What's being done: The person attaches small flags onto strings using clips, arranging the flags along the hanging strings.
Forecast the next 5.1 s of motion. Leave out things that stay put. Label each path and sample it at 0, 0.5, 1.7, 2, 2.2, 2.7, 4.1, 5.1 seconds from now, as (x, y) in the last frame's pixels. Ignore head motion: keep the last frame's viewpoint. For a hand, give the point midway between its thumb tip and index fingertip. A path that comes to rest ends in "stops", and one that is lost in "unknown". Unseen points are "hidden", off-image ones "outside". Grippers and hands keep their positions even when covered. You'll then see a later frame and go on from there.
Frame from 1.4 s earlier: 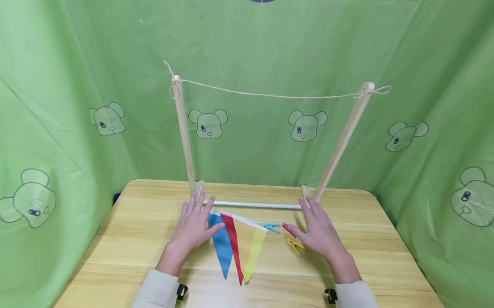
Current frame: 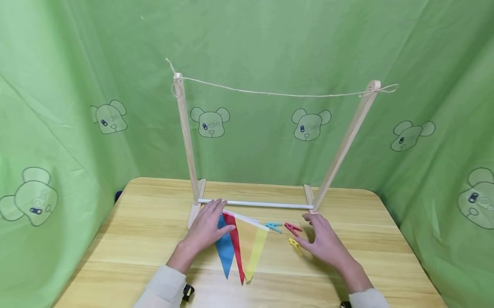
red triangular flag: (235, 239) (235, 239) (235, 239) (235, 239) (235, 239) (236, 246) (234, 248) (236, 250)
left hand: (244, 212) (248, 213) (254, 215) (254, 216) (254, 217) (252, 217) (253, 223) (254, 224)
right hand: (311, 226) (308, 235) (307, 245) stops

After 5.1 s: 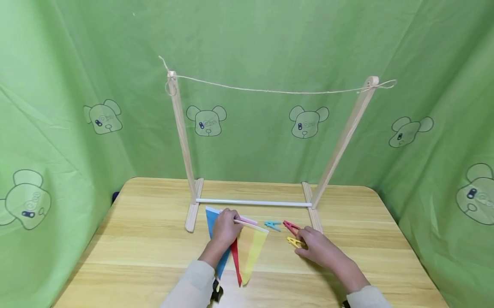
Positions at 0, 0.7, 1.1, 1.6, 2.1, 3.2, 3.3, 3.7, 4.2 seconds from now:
yellow triangular flag: (249, 246) (254, 241) (254, 240) (253, 240) (252, 240) (253, 237) (253, 236) (253, 235) (253, 229)
yellow plastic clip: (296, 242) (296, 242) (295, 242) (297, 243) (297, 243) (298, 235) (298, 234) (301, 231) (302, 226)
left hand: (253, 223) (256, 220) (257, 218) (257, 218) (256, 217) (257, 214) (257, 214) (256, 215) (252, 214)
right hand: (309, 246) (308, 246) (308, 246) (310, 243) (309, 241) (310, 236) (311, 235) (314, 232) (316, 226)

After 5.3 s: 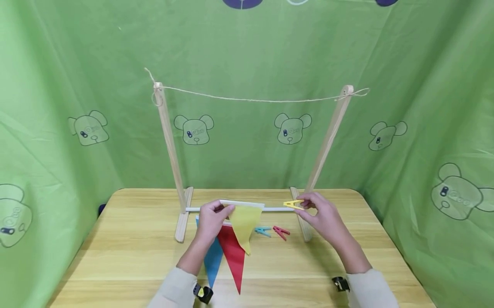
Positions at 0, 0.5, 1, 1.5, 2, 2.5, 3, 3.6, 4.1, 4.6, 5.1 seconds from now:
yellow triangular flag: (245, 222) (244, 212) (246, 206) (246, 202) (250, 197) (257, 191) (264, 183) (272, 175) (276, 167) (284, 160) (291, 155)
yellow plastic clip: (293, 204) (298, 196) (299, 190) (300, 185) (301, 178) (310, 166) (316, 155) (321, 145) (324, 138) (330, 129) (333, 120)
left hand: (244, 209) (244, 202) (245, 196) (245, 192) (252, 184) (260, 176) (267, 168) (273, 159) (277, 150) (285, 144) (292, 139)
right hand: (308, 205) (314, 195) (314, 190) (315, 184) (318, 178) (327, 168) (333, 158) (339, 148) (340, 141) (347, 132) (351, 122)

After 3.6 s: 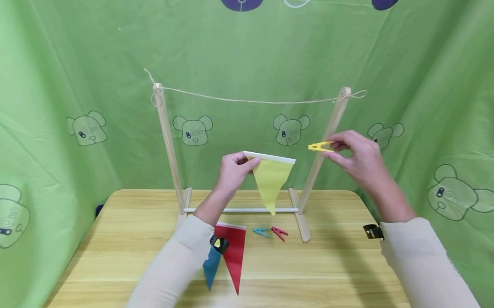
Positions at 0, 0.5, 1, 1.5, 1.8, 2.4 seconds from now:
yellow triangular flag: (271, 175) (275, 167) (283, 161) (290, 156) (292, 152) (300, 147)
yellow plastic clip: (320, 146) (322, 139) (328, 131) (331, 121) (333, 115) (336, 103)
left hand: (272, 160) (275, 150) (284, 144) (290, 140) (292, 136) (300, 131)
right hand: (337, 149) (338, 142) (345, 133) (348, 123) (350, 117) (354, 105)

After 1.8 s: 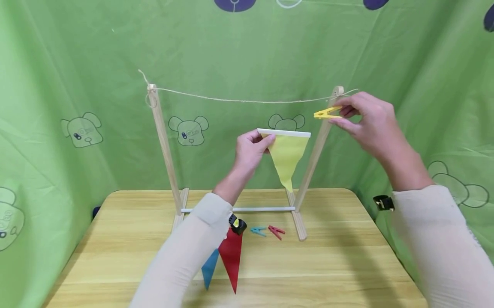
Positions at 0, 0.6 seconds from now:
yellow plastic clip: (326, 114) (329, 102)
right hand: (343, 115) (346, 104)

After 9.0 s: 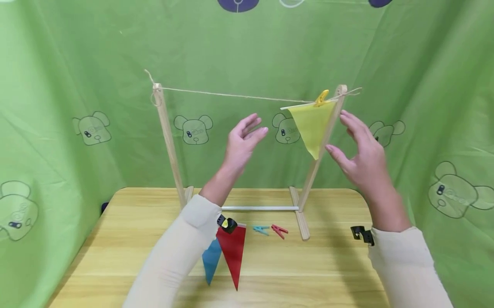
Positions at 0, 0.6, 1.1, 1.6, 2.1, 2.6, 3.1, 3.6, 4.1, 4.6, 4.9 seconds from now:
left hand: (273, 122) (257, 138) (245, 157) (239, 174) (233, 188) (231, 201) (231, 211) (230, 217) (230, 221) stops
right hand: (344, 133) (328, 159) (316, 174) (305, 188) (297, 199) (292, 212) (289, 220) (288, 226) (289, 230) stops

